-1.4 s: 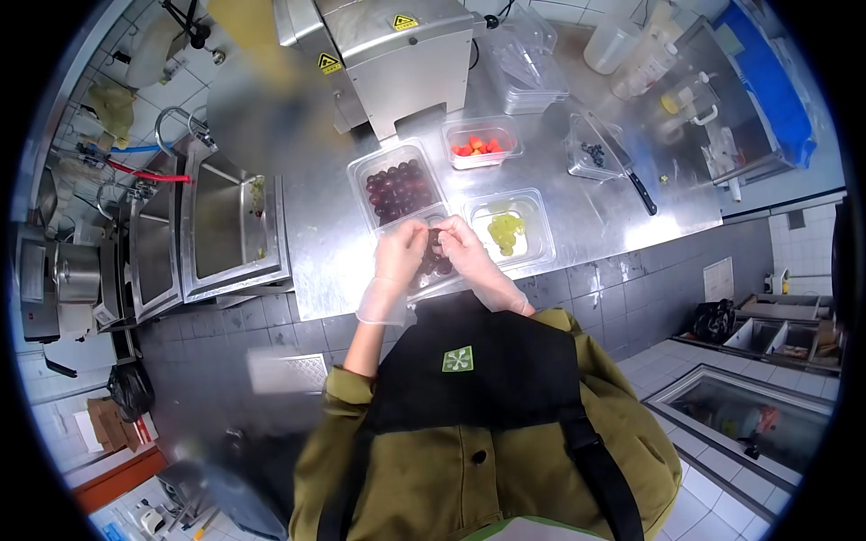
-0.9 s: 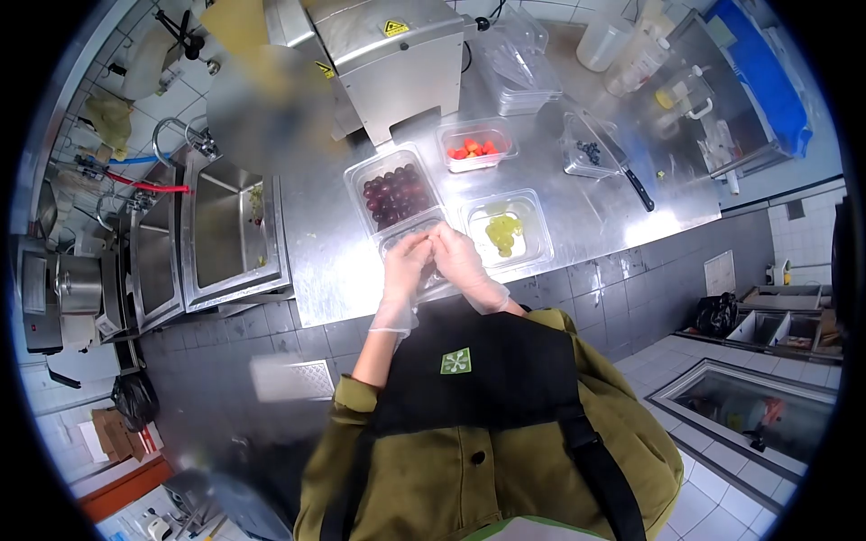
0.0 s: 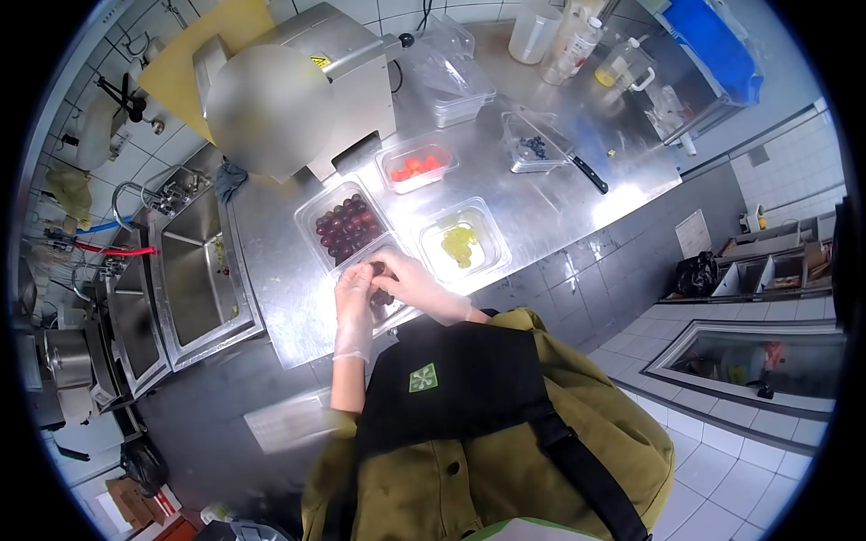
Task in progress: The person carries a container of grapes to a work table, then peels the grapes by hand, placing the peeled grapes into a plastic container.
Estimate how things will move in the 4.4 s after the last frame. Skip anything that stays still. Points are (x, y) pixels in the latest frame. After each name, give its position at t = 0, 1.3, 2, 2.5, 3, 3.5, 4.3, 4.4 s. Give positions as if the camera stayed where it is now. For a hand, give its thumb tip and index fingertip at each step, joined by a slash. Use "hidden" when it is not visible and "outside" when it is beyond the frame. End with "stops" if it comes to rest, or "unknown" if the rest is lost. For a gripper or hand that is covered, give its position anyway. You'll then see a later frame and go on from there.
grape: (375, 269) (368, 275) (374, 273) (387, 267) (469, 240) hidden hidden hidden
left hand: (372, 267)/(377, 266) (372, 273)/(375, 269) (371, 275)/(374, 274) (362, 272)/(368, 269) (354, 247)/(350, 235) (352, 252)/(360, 247) (366, 267)/(365, 251) (358, 268)/(356, 253)
right hand: (377, 275)/(375, 266) (380, 270)/(377, 262) (379, 278)/(375, 279) (397, 262)/(389, 261) (470, 244)/(470, 231) (469, 244)/(458, 237) (381, 262)/(370, 252) (378, 265)/(367, 252)

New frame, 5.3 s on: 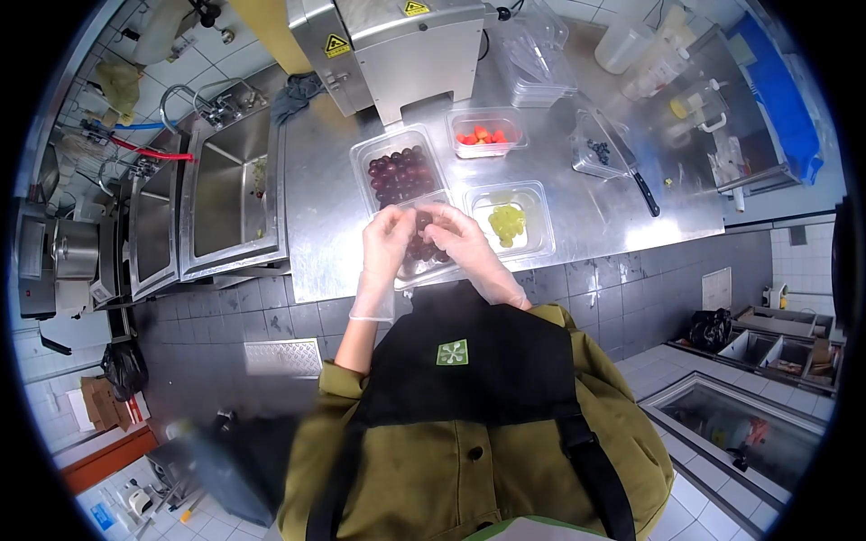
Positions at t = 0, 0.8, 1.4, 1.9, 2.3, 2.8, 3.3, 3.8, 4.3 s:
grape: (422, 219) (431, 222) (427, 220) (443, 217) (440, 215) (436, 216) (429, 220) (413, 214) (416, 225)
left hand: (410, 217)/(412, 220) (429, 227)/(424, 222) (415, 216)/(418, 220) (418, 229)/(418, 224) (437, 222)/(438, 212) (431, 222)/(435, 210) (424, 226)/(427, 213) (407, 218)/(413, 207) (411, 228)/(415, 223)
right hand: (428, 228)/(423, 216) (433, 215)/(433, 225) (435, 215)/(431, 221) (444, 213)/(445, 218) (441, 214)/(443, 222) (437, 220)/(437, 221) (433, 228)/(432, 217) (435, 230)/(440, 222) (435, 230)/(427, 217)

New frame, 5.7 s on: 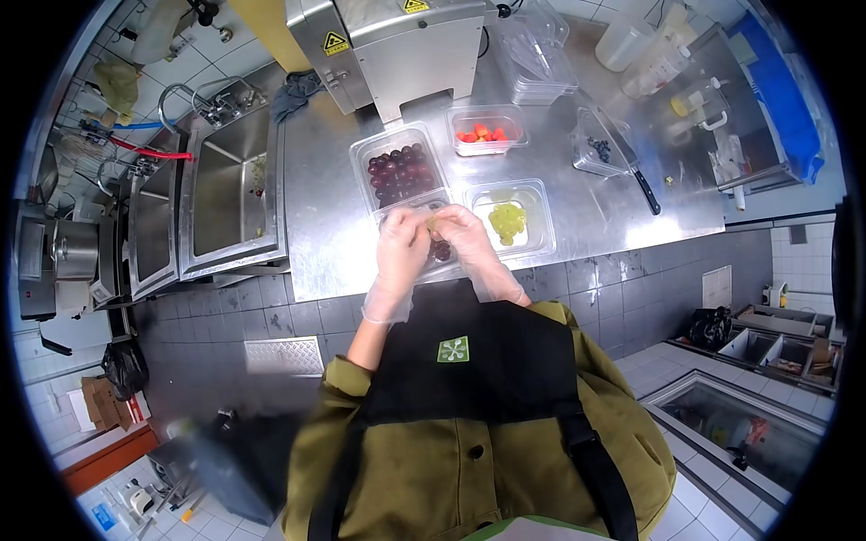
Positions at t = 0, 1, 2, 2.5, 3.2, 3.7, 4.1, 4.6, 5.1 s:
grape: (432, 223) (508, 215) hidden hidden hidden hidden hidden hidden hidden
left hand: (422, 223)/(426, 214) (404, 208)/(409, 201) (397, 185)/(401, 176) (439, 220)/(436, 186) (426, 225)/(427, 219) (423, 221)/(424, 216) (428, 228)/(427, 219) (438, 225)/(432, 210) (431, 217)/(431, 205)
right hand: (436, 224)/(436, 216) (508, 221)/(504, 214) (505, 231)/(500, 225) (447, 216)/(437, 208) (438, 216)/(432, 220) (433, 215)/(431, 229) (437, 217)/(438, 228) (442, 208)/(446, 218) (437, 218)/(438, 209)

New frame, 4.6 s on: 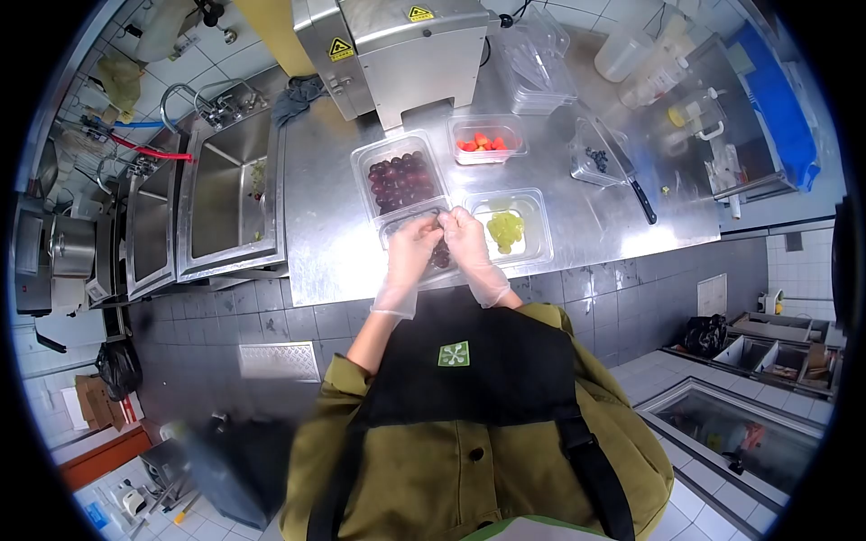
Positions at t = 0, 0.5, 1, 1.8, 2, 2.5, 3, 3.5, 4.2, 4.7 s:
grape: (441, 219) (437, 219) (436, 227) (411, 227) (412, 229) (424, 227) (436, 228) (437, 227) stops
left hand: (439, 233)/(432, 217) (432, 225)/(432, 212) (433, 229)/(437, 224) (409, 230)/(416, 223) (412, 232)/(420, 224) (420, 232)/(419, 225) (428, 236)/(431, 226) (428, 235)/(431, 223) (435, 235)/(429, 234) (439, 237)/(442, 227)
right hand: (442, 216)/(446, 226) (437, 226)/(438, 217) (434, 237)/(440, 232) (445, 243)/(430, 217) (435, 239)/(428, 215) (426, 238)/(422, 230) (440, 233)/(432, 222) (442, 226)/(434, 221) (442, 232)/(436, 223) (441, 235)/(431, 229)

